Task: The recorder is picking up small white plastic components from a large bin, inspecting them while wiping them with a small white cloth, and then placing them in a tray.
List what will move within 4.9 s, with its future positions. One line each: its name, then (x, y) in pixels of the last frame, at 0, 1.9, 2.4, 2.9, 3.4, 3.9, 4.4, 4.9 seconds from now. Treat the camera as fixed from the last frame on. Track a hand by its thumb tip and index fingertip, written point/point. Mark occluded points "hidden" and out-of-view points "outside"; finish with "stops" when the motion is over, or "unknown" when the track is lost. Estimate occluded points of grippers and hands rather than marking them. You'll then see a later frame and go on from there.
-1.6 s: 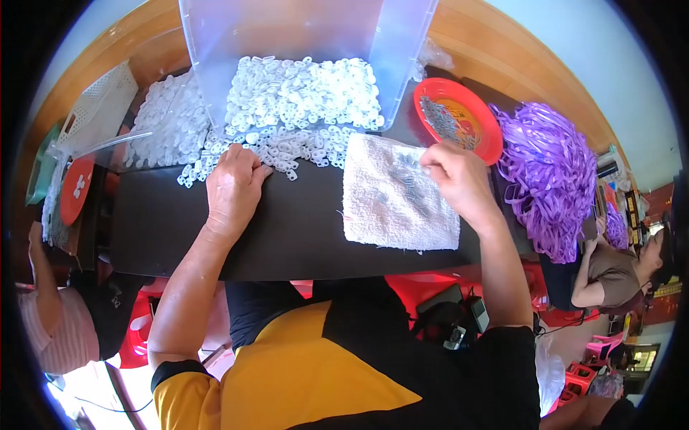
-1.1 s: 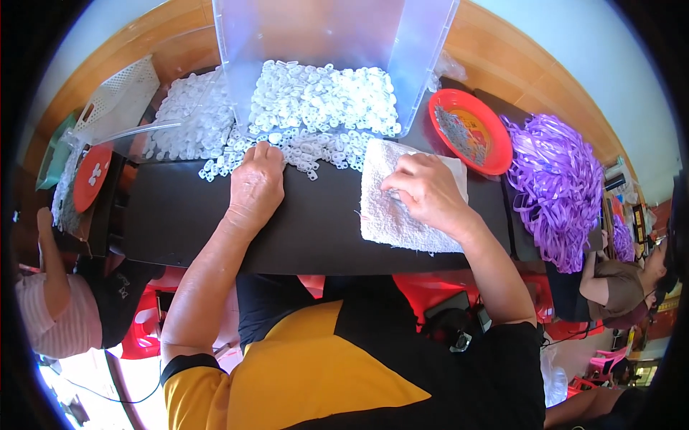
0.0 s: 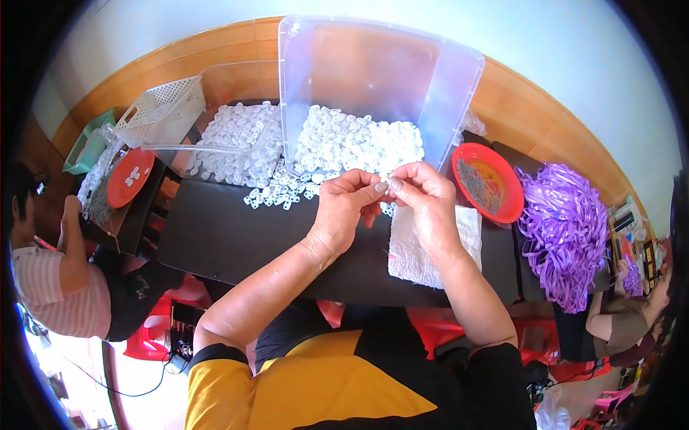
small white plastic clip piece: (384, 182) (374, 195) stops
left hand: (384, 184)/(382, 189) (375, 195)/(374, 198) stops
right hand: (395, 180)/(394, 180) (386, 195)/(390, 192) (379, 200)/(382, 198) (387, 193)/(387, 190) (381, 196)/(385, 196) (378, 195)/(378, 198) (386, 192)/(384, 193) (384, 194)/(385, 195)

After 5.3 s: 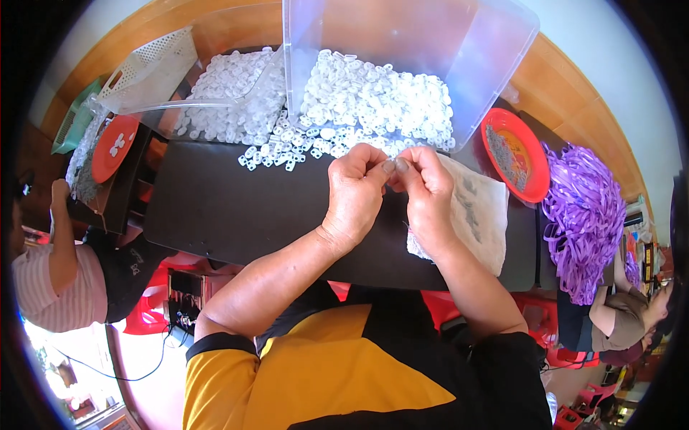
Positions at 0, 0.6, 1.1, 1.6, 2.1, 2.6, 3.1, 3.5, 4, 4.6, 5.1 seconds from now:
small white plastic clip piece: (392, 163) (381, 154) (381, 150) (356, 147) (361, 145) (379, 135) (388, 143) (392, 145) (400, 151) (406, 158) (401, 158)
small white plastic cap piece: hidden hidden (406, 108) (385, 133) (355, 169) (414, 134) (406, 140) (406, 142) (407, 148) stops
left hand: (392, 164)/(390, 171) (381, 154)/(379, 160) (379, 150)/(380, 155) (346, 121)/(353, 123) (345, 123)/(352, 124) (374, 134)/(380, 141) (386, 143)/(386, 148) (390, 146)/(388, 150) (399, 154)/(399, 156) (405, 163)/(404, 161) (401, 161)/(397, 165)
right hand: (398, 160)/(398, 166) (419, 125)/(416, 118) (402, 114)/(405, 106) (362, 177)/(359, 170) (354, 169)/(353, 166) (416, 135)/(412, 133) (412, 140)/(407, 140) (412, 141)/(408, 142) (417, 146)/(411, 151) (421, 147)/(415, 156) (411, 153)/(408, 161)

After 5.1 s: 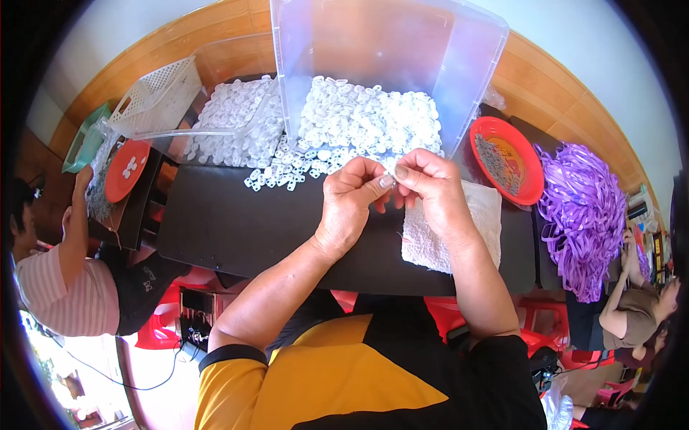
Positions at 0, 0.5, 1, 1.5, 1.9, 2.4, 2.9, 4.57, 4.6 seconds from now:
small white plastic clip piece: (389, 173) (394, 180) (396, 186) (391, 188) (389, 186) (394, 169) (393, 169) (348, 141) (340, 137)
small white plastic cap piece: (393, 167) (397, 173) (397, 182) (391, 185) (389, 183) (397, 164) (397, 163) hidden hidden
left hand: (389, 175)/(385, 180) (396, 184)/(389, 176) (407, 203)/(401, 178) (399, 197)/(390, 183) (401, 196)/(393, 180) (392, 174)/(389, 175) (391, 173)/(390, 179) (348, 141)/(355, 149) (343, 138)/(349, 148)
right hand: (397, 167)/(396, 175) (405, 168)/(404, 177) (401, 176)/(402, 191) (399, 176)/(397, 193) (399, 175)/(396, 189) (404, 164)/(403, 175) (403, 164)/(403, 174) (380, 191)/(389, 194) (376, 197)/(385, 198)

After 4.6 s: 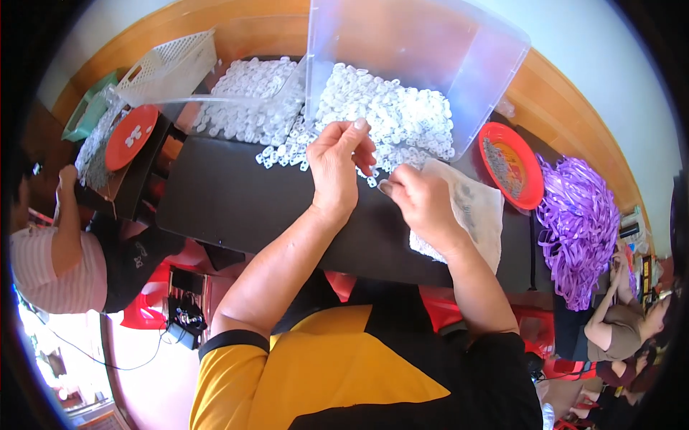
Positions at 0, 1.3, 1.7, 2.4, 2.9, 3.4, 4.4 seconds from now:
small white plastic clip piece: (364, 121) hidden (423, 173) (324, 63) hidden hidden hidden
small white plastic cap piece: hidden hidden (425, 171) (324, 60) hidden hidden hidden
left hand: (367, 123)/(371, 134) (381, 144)/(386, 140) (419, 187)/(427, 166) (323, 72)/(305, 67) (285, 167)/(265, 150) (329, 191)/(308, 154) (408, 241)/(427, 225)
right hand: (390, 185)/(399, 187) (397, 174)/(399, 184) (433, 167)/(432, 181) (437, 376)/(397, 375) outside outside (462, 215)/(461, 209)

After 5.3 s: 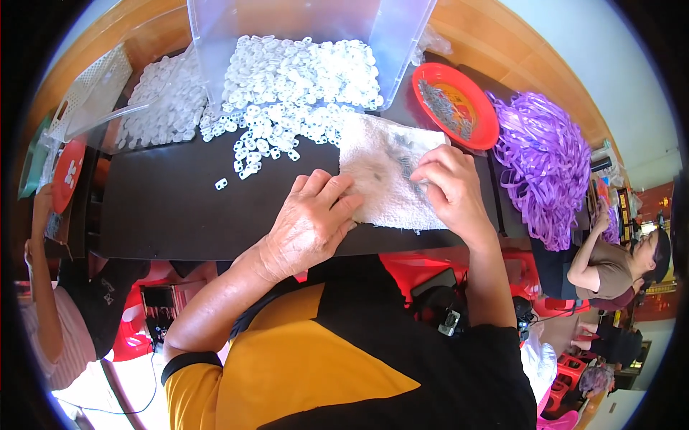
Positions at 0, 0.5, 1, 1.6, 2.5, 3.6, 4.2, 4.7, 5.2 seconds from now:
small white plastic clip piece: (221, 184) (221, 184) (221, 184) (221, 184) (223, 176) (231, 187) (305, 122) (310, 122) (309, 125)
tiny metal spring: hidden (405, 176) (393, 168) (358, 173) (289, 155) (291, 161) (311, 127) (319, 125) (317, 124)
left hand: (343, 225)/(360, 200) (342, 223)/(358, 200) (339, 211)/(348, 193) (350, 172)/(354, 177) (224, 179)/(218, 173) (228, 189)/(222, 183) (297, 123)/(302, 120) (306, 122)/(309, 118) (306, 128)/(309, 123)
right hand: (431, 183)/(423, 179) (418, 180)/(414, 176) (399, 174)/(398, 166) (366, 176)/(367, 170) (295, 158)/(295, 155) (300, 159)/(302, 156) (315, 132)/(314, 130) (323, 124)/(323, 125) (321, 124)/(323, 125)

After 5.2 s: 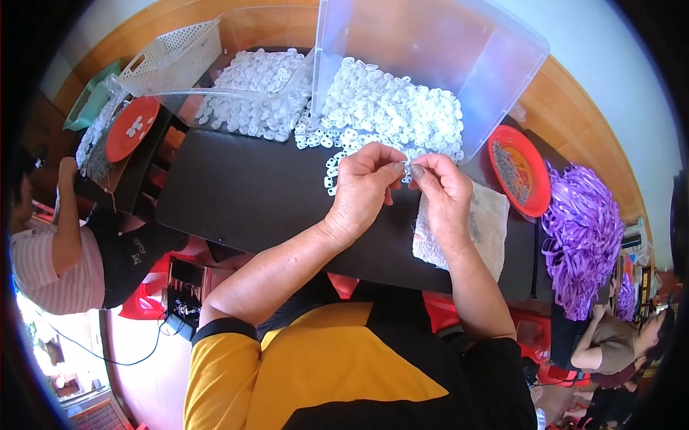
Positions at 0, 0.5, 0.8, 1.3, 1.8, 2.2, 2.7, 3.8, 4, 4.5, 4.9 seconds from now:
small white plastic cap piece: hidden hidden hidden hidden hidden hidden hidden (428, 123) (435, 154) (429, 165) (425, 166)
left hand: (401, 166)/(404, 163) (399, 169)/(400, 166) (399, 165)/(401, 162) (395, 167)/(394, 170) (402, 165)/(399, 168) (404, 168)/(402, 172) (401, 172)/(400, 177) (396, 161)/(397, 166) (401, 160)/(400, 168) (409, 167)/(408, 173) (408, 166)/(407, 173)
right hand: (415, 167)/(415, 168) (410, 168)/(410, 172) (413, 167)/(414, 171) (407, 171)/(407, 172) (415, 166)/(417, 166) (417, 166)/(420, 166) (409, 172)/(409, 173) (427, 124)/(426, 125) (437, 148)/(432, 146) (433, 161)/(427, 153) (428, 163)/(424, 155)

